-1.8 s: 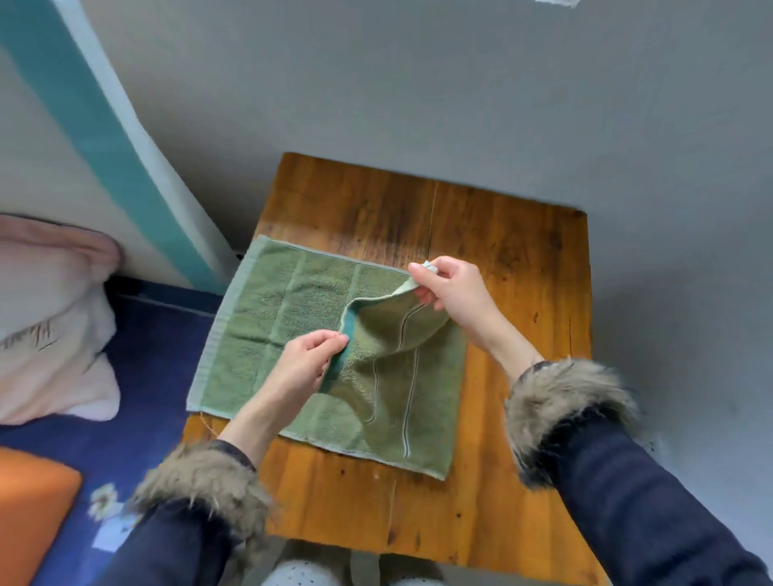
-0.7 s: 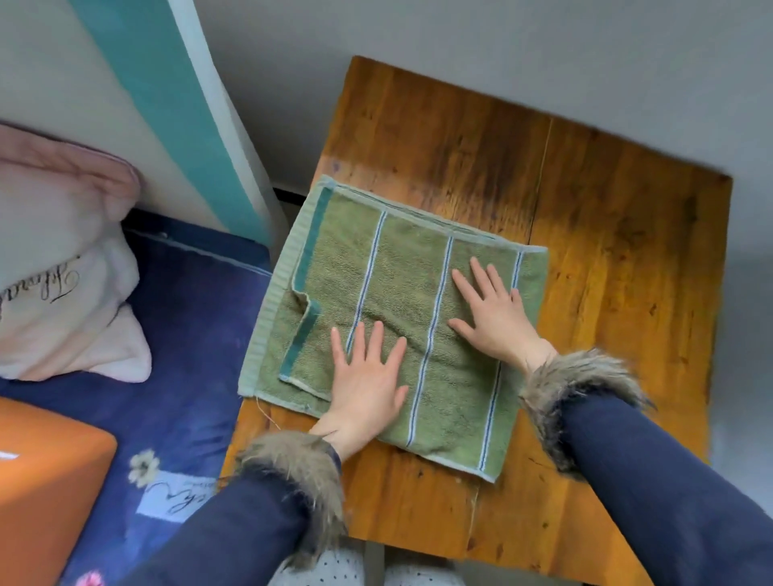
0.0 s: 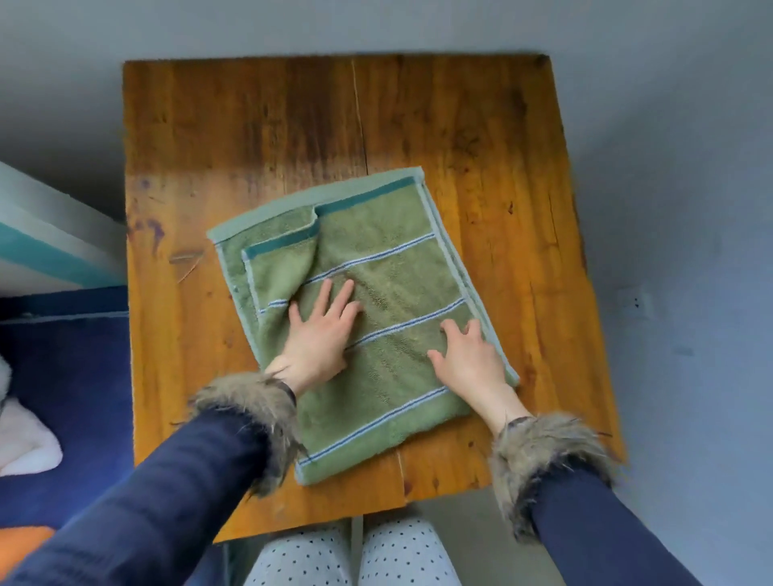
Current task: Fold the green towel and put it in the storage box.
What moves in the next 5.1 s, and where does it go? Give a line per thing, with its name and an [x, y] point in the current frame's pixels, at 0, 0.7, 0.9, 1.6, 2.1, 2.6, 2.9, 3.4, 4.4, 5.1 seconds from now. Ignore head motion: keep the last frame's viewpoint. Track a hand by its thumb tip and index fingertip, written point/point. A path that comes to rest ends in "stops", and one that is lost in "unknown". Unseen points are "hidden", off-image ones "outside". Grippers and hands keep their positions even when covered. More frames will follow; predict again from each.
green striped towel: [368, 320] [384, 351] [385, 350] [387, 353] [395, 363] [387, 340] [384, 335] [384, 334] [347, 79] [312, 189]
left hand: [344, 358]/[357, 304] [294, 261]/[304, 234] [308, 267]/[299, 249] [276, 268]/[284, 268] [214, 230]/[226, 227] [263, 226]/[261, 229] [268, 217]/[255, 222] [273, 221]/[264, 229] outside outside
right hand: [431, 348]/[444, 321] [453, 242]/[457, 219] [447, 234]/[451, 215] [445, 246]/[450, 245] [545, 204]/[532, 208] [480, 218]/[474, 223] [462, 207]/[461, 211] [456, 206]/[455, 209] outside outside

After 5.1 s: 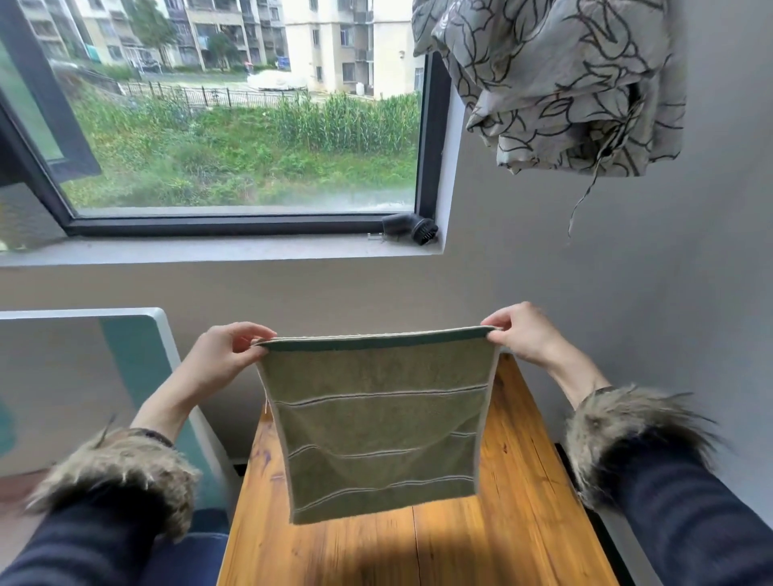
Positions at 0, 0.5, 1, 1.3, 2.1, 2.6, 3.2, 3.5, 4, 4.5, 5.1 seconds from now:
green striped towel: [382, 423] [379, 342] [379, 458] [392, 517] [390, 494] stops
left hand: [266, 350]/[276, 341] [268, 298]/[275, 295] [285, 485]/[293, 484] [296, 558]/[304, 560] [317, 447]/[315, 446] [313, 445]/[316, 447] [370, 484]/[369, 459] [348, 479]/[341, 452] [314, 497]/[298, 494] [315, 492]/[307, 493] [313, 499]/[317, 483]
right hand: [491, 332]/[480, 325] [490, 284]/[479, 282] [483, 468]/[479, 469] [497, 534]/[495, 535] [457, 440]/[456, 440] [457, 434]/[454, 434] [402, 475]/[403, 453] [427, 467]/[430, 441] [377, 503]/[382, 472] stops

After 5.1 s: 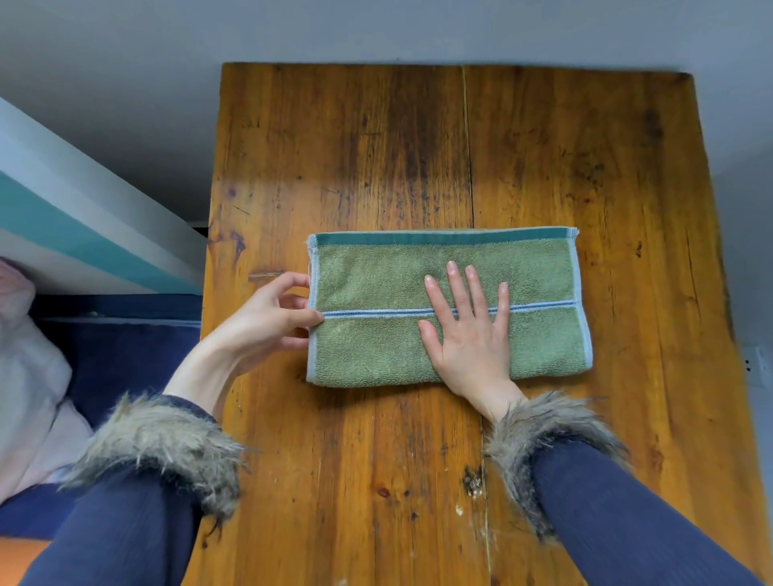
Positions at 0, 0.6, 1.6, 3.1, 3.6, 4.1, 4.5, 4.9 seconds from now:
green striped towel: [444, 307] [527, 296] [533, 302] [521, 303] [511, 304] [520, 303] [529, 318] [452, 426]
left hand: [323, 317]/[328, 293] [520, 279]/[520, 244] [517, 302]/[503, 263] [469, 283]/[450, 244] [443, 285]/[448, 273] [470, 296]/[463, 275] [478, 323]/[463, 292] [379, 463]/[348, 412]
right hand: [423, 320]/[433, 277] [591, 334]/[572, 320] [586, 279]/[572, 286] [560, 297]/[564, 250] [569, 279]/[573, 295] [570, 276]/[565, 282] [576, 296]/[571, 280] [509, 378]/[490, 353]

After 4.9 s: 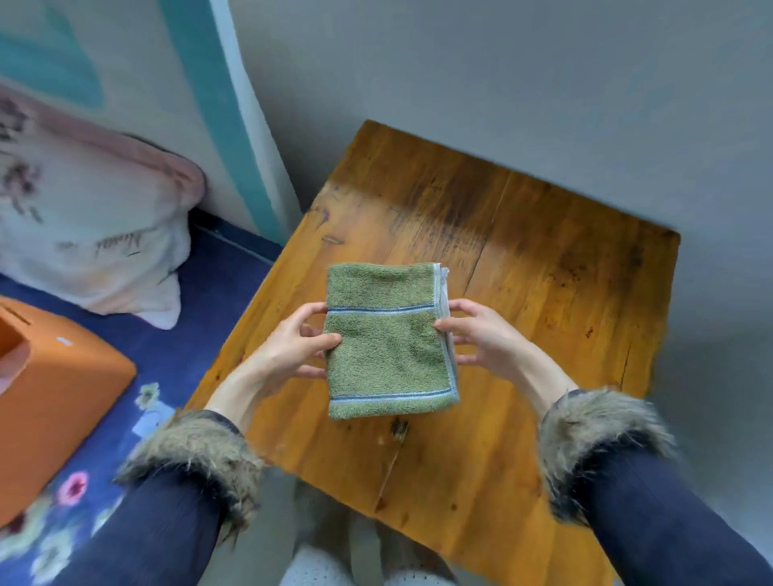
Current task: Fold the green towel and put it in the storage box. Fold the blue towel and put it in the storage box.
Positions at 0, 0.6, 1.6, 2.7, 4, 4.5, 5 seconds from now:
green striped towel: [389, 340] outside outside [18, 371] outside outside hidden
left hand: [340, 336]/[337, 306] outside outside [26, 407]/outside outside outside outside
right hand: [433, 326]/[429, 311] outside outside [44, 353]/[1, 337] outside [1, 516]/[57, 445] unknown

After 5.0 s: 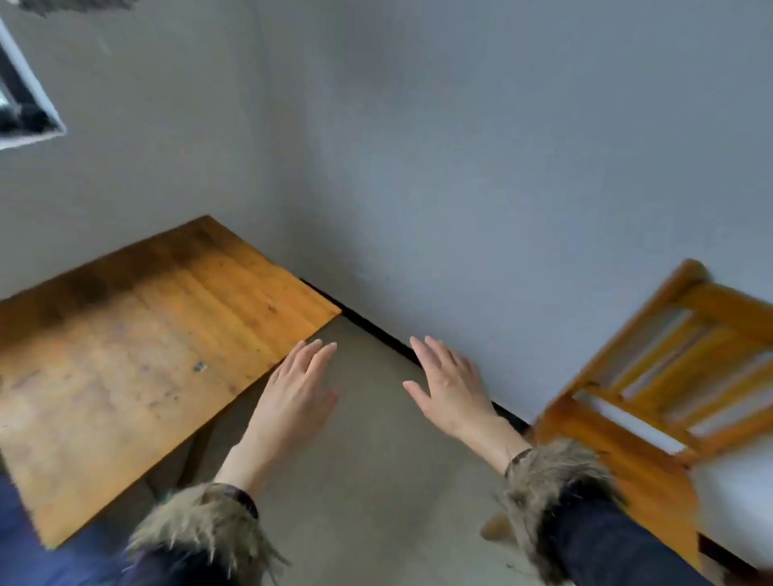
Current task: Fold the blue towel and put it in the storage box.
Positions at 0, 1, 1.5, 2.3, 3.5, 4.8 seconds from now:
left hand: [341, 382]/[332, 339] outside outside outside outside outside
right hand: [406, 375]/[414, 331] outside outside outside outside outside

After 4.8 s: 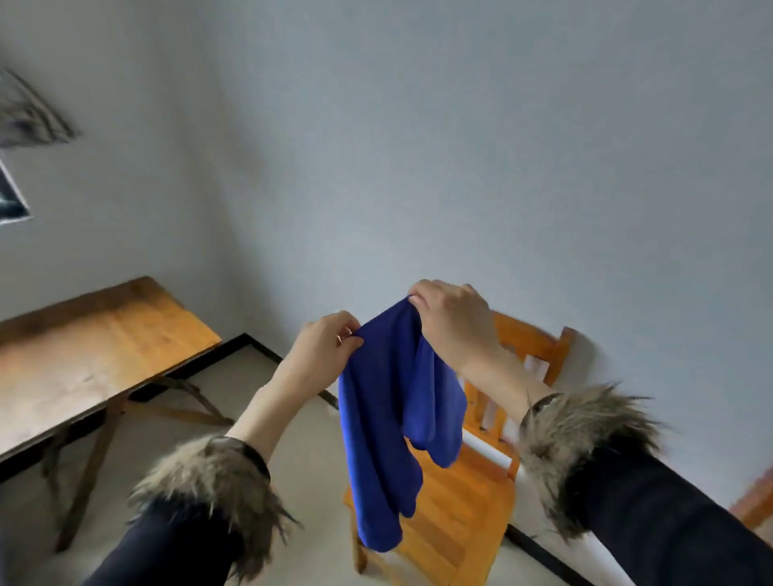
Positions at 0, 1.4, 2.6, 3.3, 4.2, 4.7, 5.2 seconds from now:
blue towel: [389, 411] [41, 329] [55, 346] [50, 363] [34, 376] [28, 367] [37, 372]
left hand: [357, 335]/[362, 336] outside outside outside outside outside outside
right hand: [416, 290]/[415, 301] [109, 256]/[101, 259] [78, 302]/[79, 303] [42, 370]/[46, 352] [37, 366]/[49, 357] [40, 367]/[46, 346] [45, 365]/[57, 342]

